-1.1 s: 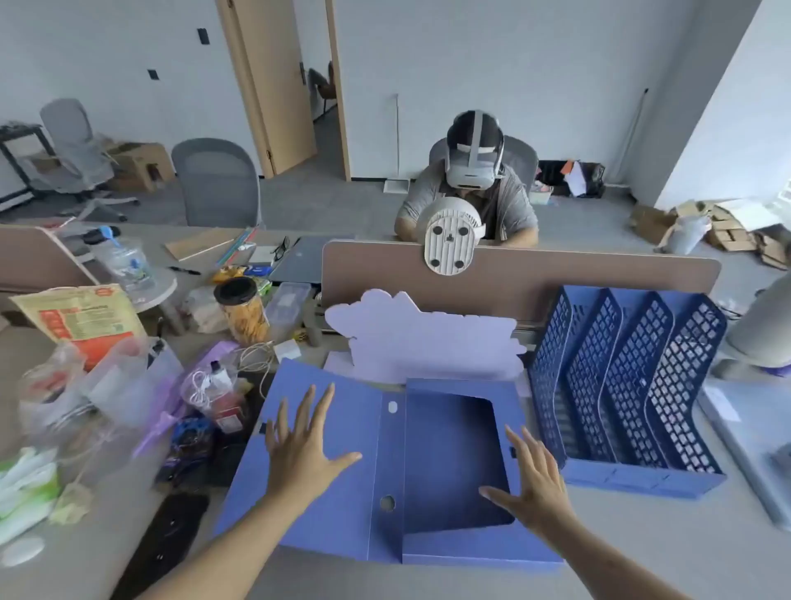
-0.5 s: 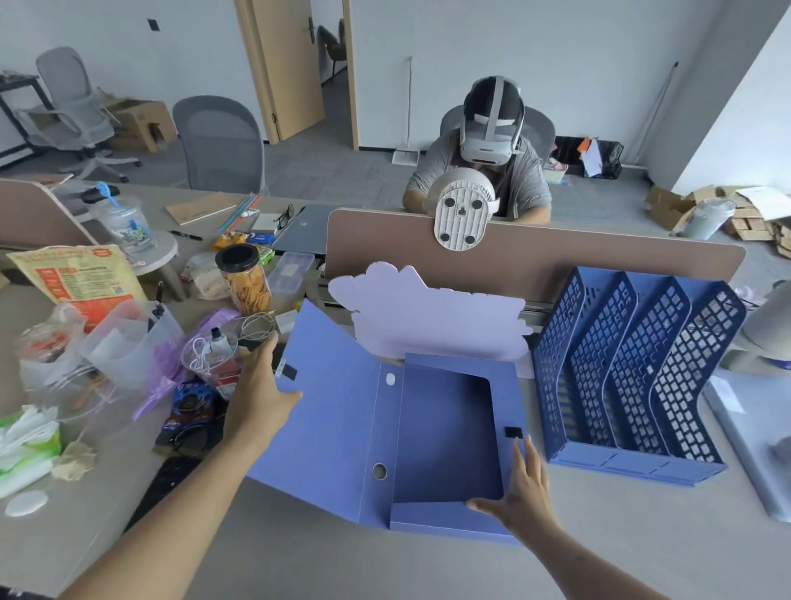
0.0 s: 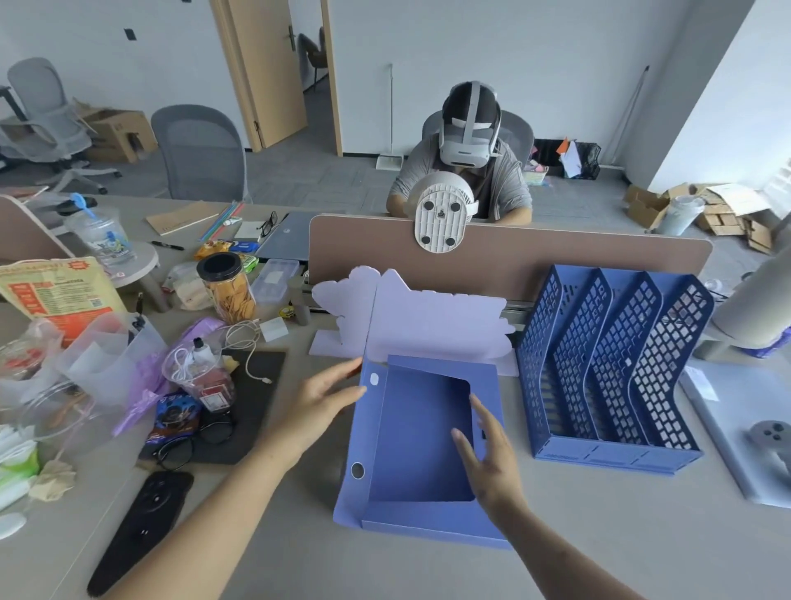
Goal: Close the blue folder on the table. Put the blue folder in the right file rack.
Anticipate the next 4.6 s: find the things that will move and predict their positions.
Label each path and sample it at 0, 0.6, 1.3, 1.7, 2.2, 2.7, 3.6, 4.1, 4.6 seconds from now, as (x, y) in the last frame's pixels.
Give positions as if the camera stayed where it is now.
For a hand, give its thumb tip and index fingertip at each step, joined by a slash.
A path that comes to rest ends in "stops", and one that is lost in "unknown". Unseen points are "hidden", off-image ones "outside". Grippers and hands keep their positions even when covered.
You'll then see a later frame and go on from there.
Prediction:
blue box folder: (420, 443) (429, 438) (447, 441) (448, 447) (448, 446) (441, 443) (615, 378) (701, 375) (653, 323)
left hand: (365, 389)/(367, 358) (410, 438)/(366, 401) (444, 461)/(402, 415) (447, 471)/(412, 418) (445, 471)/(408, 414) (440, 466)/(393, 403) (564, 416)/(530, 316) (681, 349)/(641, 306) (656, 307)/(611, 264)
right hand: (453, 430)/(468, 395) (460, 447)/(472, 398) (494, 488)/(502, 435) (500, 509)/(498, 452) (493, 504)/(504, 438) (489, 476)/(495, 431) (683, 409)/(763, 312) (735, 402)/outside (648, 354)/(757, 289)

